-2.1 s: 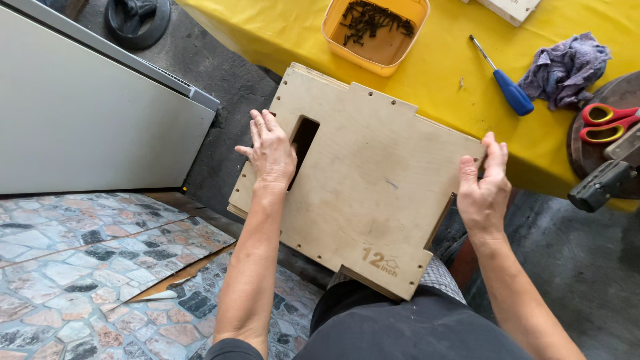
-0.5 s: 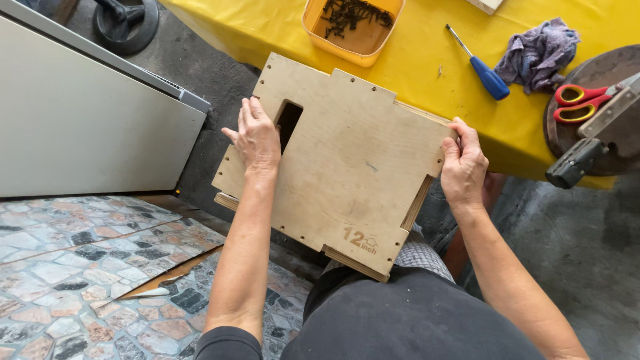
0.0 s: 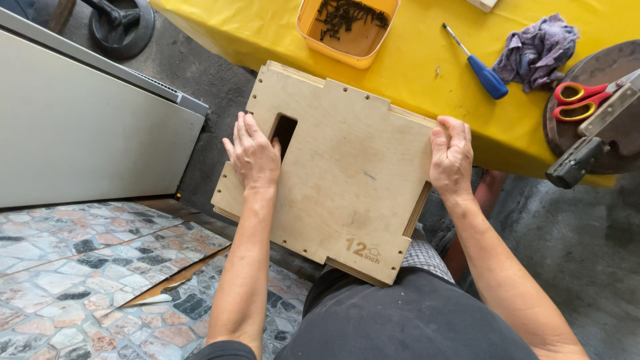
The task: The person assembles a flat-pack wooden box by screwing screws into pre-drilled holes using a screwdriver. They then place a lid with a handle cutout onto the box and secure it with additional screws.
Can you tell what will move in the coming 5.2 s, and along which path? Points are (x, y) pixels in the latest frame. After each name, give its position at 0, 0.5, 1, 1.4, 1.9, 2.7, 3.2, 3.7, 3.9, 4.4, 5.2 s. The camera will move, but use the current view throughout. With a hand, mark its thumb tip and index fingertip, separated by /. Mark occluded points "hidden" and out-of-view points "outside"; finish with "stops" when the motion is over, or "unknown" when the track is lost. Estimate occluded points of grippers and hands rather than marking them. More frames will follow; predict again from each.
plywood lid panel with handle cutout: (331, 172) (328, 172) (325, 172) (322, 166) (317, 170) (341, 186) (300, 190) (328, 185) (326, 180) (326, 168) (334, 165)
blue-handled screwdriver: (477, 65) (477, 65) (477, 65) (477, 65) (477, 65) (477, 65) (477, 65) (477, 65) (477, 65) (477, 65) (516, 59)
left hand: (274, 138)/(247, 114) (265, 119)/(246, 109) (386, 260)/(375, 208) (371, 277)/(376, 214) (370, 283)/(377, 214) (255, 184)/(238, 166) (268, 200)/(234, 173) (246, 144)/(244, 138) (251, 136)/(250, 134) (253, 98)/(263, 103) (262, 86)/(252, 96)
right hand: (436, 126)/(440, 117) (436, 124)/(426, 117) (432, 118)/(424, 114) (430, 112)/(430, 106) (421, 108)/(422, 111) (440, 124)/(438, 126) unknown

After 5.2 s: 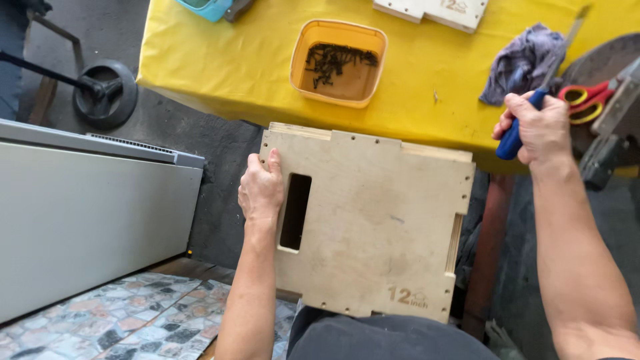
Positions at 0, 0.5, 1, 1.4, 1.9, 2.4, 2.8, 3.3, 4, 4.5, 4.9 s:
plywood lid panel with handle cutout: (362, 225) (343, 235) (341, 240) (351, 238) (348, 238) (349, 240) (344, 239) (337, 234) (337, 235) (344, 240) (346, 248)
blue-handled screwdriver: (538, 98) (520, 160) (543, 164) (493, 180) (569, 203) (535, 180) (533, 139) (394, 101) (411, 130) (542, 198) (529, 313)
left hand: (275, 150)/(261, 159) (270, 152)/(259, 167) (273, 154)/(260, 161) (270, 155)/(264, 159) (274, 145)/(263, 147) (274, 146)/(263, 150) (273, 147)/(261, 147) (281, 154)/(265, 153) (288, 155)/(266, 155) stops
right hand: (507, 95)/(511, 105) (497, 139)/(492, 166) (512, 141)/(506, 167) (471, 174)/(481, 180) (614, 154)/(593, 158) (588, 138)/(556, 150) (637, 97)/(571, 102) (397, 50)/(389, 76) (393, 111)/(389, 121) (559, 172)/(538, 182) (559, 287)/(535, 287)

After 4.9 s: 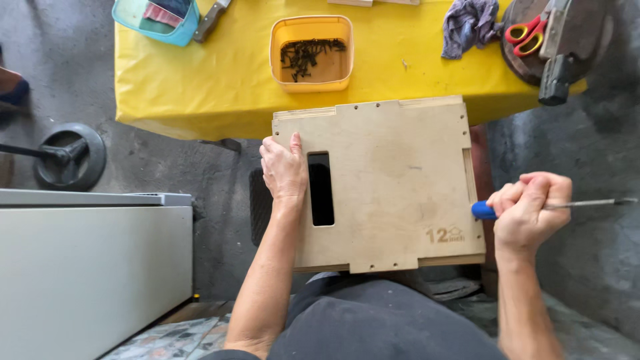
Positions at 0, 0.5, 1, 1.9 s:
plywood lid panel with handle cutout: (378, 186) (380, 177) (370, 184) (376, 211)
blue-handled screwdriver: (545, 206) (580, 226) (521, 219) (407, 231)
left hand: (298, 133)/(273, 140) (299, 138)/(275, 138) (298, 152)/(268, 148) (298, 224)/(283, 210)
right hand: (563, 171)/(543, 181) (575, 190)/(554, 200) (513, 189)/(497, 198) (385, 210)/(376, 218)

